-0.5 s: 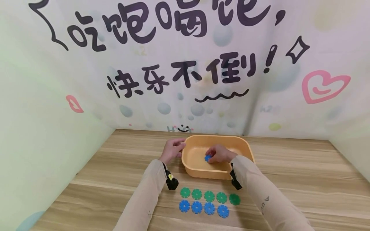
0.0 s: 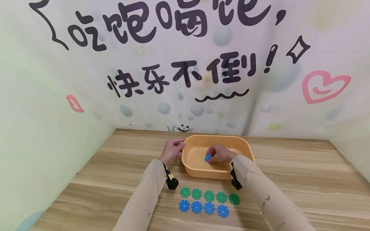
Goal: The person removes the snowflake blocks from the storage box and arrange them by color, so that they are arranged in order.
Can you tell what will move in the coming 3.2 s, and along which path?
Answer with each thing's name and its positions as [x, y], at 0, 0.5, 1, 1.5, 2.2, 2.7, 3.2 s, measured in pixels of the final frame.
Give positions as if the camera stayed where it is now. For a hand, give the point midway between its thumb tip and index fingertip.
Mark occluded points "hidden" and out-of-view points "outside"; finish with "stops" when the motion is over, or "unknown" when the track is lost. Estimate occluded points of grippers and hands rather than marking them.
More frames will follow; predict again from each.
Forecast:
blue snowflake block: [209, 158] [210, 160] [218, 161] [231, 194] [235, 207] [236, 210] [236, 212]
right hand: [208, 158] [209, 158] [215, 159] [228, 189] [231, 204] [232, 205] [236, 198]

